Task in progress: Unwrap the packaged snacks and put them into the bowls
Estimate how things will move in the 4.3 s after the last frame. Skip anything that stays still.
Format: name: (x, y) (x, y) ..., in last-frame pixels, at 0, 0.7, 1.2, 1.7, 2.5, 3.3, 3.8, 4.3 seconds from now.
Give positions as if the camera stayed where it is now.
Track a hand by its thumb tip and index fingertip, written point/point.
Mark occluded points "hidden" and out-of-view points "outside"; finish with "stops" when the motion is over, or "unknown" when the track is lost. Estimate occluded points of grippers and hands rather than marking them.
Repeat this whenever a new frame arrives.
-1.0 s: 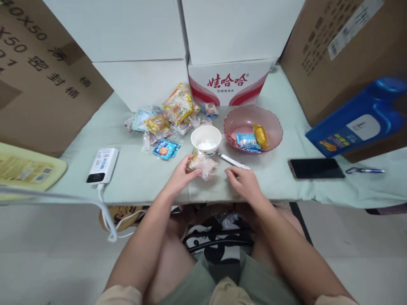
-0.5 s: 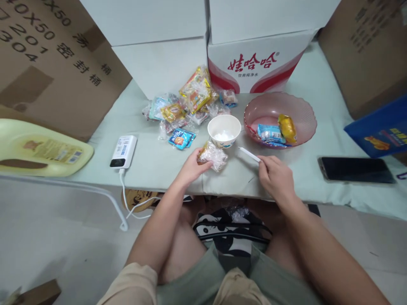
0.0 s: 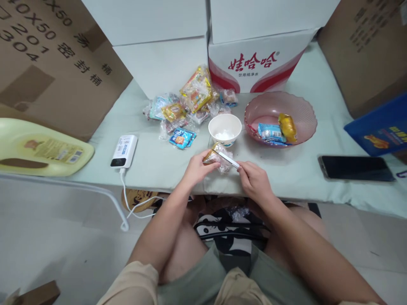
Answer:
yellow snack packet: (215, 158) (218, 161) (225, 163) (224, 161) (230, 158) (233, 162) (233, 168) (308, 139)
clear plastic wrap: (218, 158) (219, 160) (218, 162) (223, 162) (230, 166) (224, 176) (224, 181) (230, 174)
white utility knife: (230, 160) (262, 157) stops
left hand: (222, 164)/(219, 155) (218, 159)/(215, 155) (205, 146)/(200, 151) (199, 151)/(195, 140) (218, 149)/(220, 150) (203, 166)/(199, 174) (219, 158)/(214, 161) (221, 155)/(213, 156)
right hand: (239, 168)/(231, 165) (248, 165)/(244, 155) (238, 166)/(237, 162) (260, 159)/(256, 150) (255, 160)/(246, 158) (250, 176)/(245, 161) (242, 178)/(233, 158) (293, 146)/(298, 132)

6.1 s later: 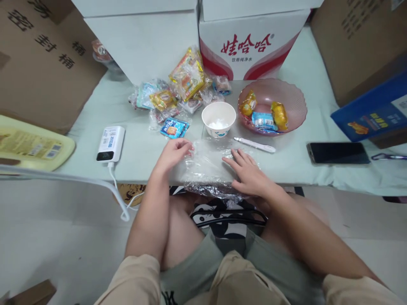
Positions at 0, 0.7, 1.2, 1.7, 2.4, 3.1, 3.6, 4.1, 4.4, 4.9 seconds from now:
clear plastic wrap: (210, 168) (212, 161) (223, 156) (219, 156) (211, 160) (209, 154) (211, 155) (220, 169) (227, 174) (219, 157)
left hand: (192, 145)/(192, 147) (205, 175)/(215, 169) (203, 176)/(208, 162) (187, 152)/(185, 150) (186, 153)/(181, 160) (178, 139)/(176, 143) (180, 143)/(179, 148) (193, 152)/(195, 152) (206, 158)/(200, 151) (211, 146)/(210, 146)
right hand: (235, 180)/(223, 159) (232, 193)/(220, 174) (248, 154)/(245, 151) (259, 151)/(260, 153) (242, 148)/(243, 143) (242, 153)/(242, 142) (241, 159)/(239, 142) (235, 177)/(233, 152) (217, 170)/(215, 155) (226, 147)/(225, 144)

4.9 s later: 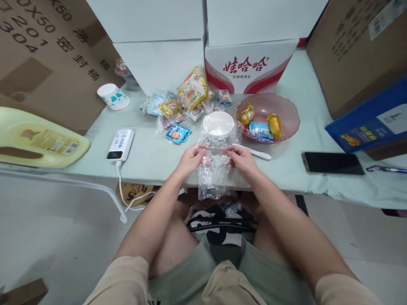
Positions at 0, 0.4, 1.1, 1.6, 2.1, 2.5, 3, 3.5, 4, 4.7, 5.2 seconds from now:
clear plastic wrap: (216, 161) (214, 157) (212, 158) (210, 152) (214, 160) (219, 158) (218, 161) (223, 165) (215, 164) (213, 166) (219, 160)
left hand: (210, 150)/(209, 150) (205, 145)/(204, 144) (208, 145)/(200, 147) (205, 141)/(201, 143) (207, 143)/(200, 148) (211, 148)/(206, 151) (214, 150)/(213, 148) (207, 151)/(210, 150) (205, 144)/(205, 148) (211, 154)/(200, 135) (211, 154)/(211, 145)
right hand: (223, 151)/(223, 149) (226, 154)/(225, 152) (220, 160)/(225, 148) (221, 157)/(226, 152) (224, 161)/(229, 154) (231, 145)/(227, 152) (225, 155)/(226, 152) (236, 152)/(234, 148) (233, 161)/(234, 148) (224, 172)/(218, 170) (226, 156)/(229, 157)

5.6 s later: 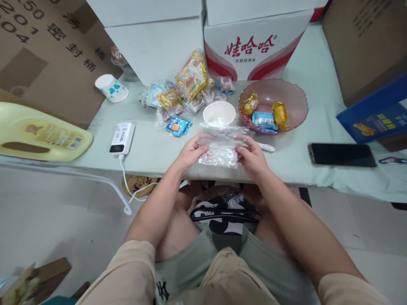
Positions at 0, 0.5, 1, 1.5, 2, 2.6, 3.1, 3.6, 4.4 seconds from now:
clear plastic wrap: (222, 149) (220, 149) (222, 147) (234, 149) hidden hidden hidden hidden hidden
white utility knife: (259, 146) (259, 146) (259, 146) (259, 146) (259, 146) hidden hidden (247, 136) (220, 149)
blue snack packet: (179, 125) (179, 125) (179, 125) (179, 125) (179, 125) (183, 133) (243, 133) (216, 140) (205, 137)
clear plastic wrap: (179, 125) (179, 125) (179, 125) (179, 125) (179, 125) (183, 133) (244, 134) (216, 141) (205, 136)
left hand: (211, 146)/(211, 141) (210, 150)/(204, 134) (228, 152)/(225, 138) (221, 142)/(220, 135) (217, 145)/(216, 149) (222, 167)/(224, 169) (222, 147)/(226, 150) (219, 144)/(213, 135) (205, 140)/(197, 133)
right hand: (234, 147)/(233, 142) (232, 151)/(239, 140) (226, 151)/(224, 152) (238, 148)/(243, 148) (202, 113)/(204, 114) (176, 137)/(178, 127) (244, 131)/(229, 132) (252, 151)/(250, 139) (226, 157)/(218, 153)

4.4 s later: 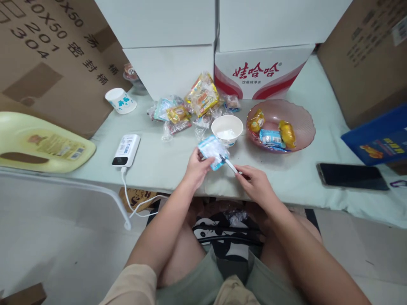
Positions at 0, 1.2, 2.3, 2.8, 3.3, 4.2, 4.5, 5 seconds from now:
white utility knife: (231, 167) (263, 163) stops
blue snack packet: (214, 152) (228, 165) (236, 164) (235, 168) (233, 168) (301, 141) (282, 103) (277, 116)
clear plastic wrap: (214, 152) (227, 164) (227, 162) (226, 178) (223, 184) (243, 179) (239, 178) (243, 180)
left hand: (216, 157)/(207, 148) (223, 167)/(224, 167) (213, 158)/(213, 160) (202, 156)/(200, 149) (224, 158)/(219, 163) (225, 143)/(224, 145) (230, 142)/(227, 146) (236, 145)/(234, 149)
right hand: (236, 175)/(228, 170) (247, 169)/(243, 163) (253, 168)/(250, 164) (253, 179)/(247, 177) (235, 180)/(234, 164) (293, 145)/(295, 134) (286, 106)/(284, 97) (277, 107)/(273, 101)

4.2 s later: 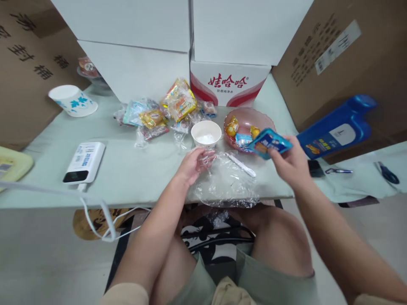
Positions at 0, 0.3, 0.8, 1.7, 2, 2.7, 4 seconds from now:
blue snack packet: (270, 144) (252, 112) (249, 122) stops
clear plastic wrap: (226, 181) (222, 181) (225, 182) (208, 183) (215, 183) stops
left hand: (207, 149)/(206, 151) (212, 148)/(209, 151) (218, 150)/(215, 154) (185, 150)/(177, 142) (201, 191)/(193, 188) (209, 187)/(210, 178) (182, 169)/(181, 178)
right hand: (265, 148)/(265, 138) (255, 115)/(254, 107) (249, 116)/(245, 110) (240, 211)/(222, 200) (235, 205)/(226, 202) (236, 204)/(225, 204) (241, 172)/(244, 177)

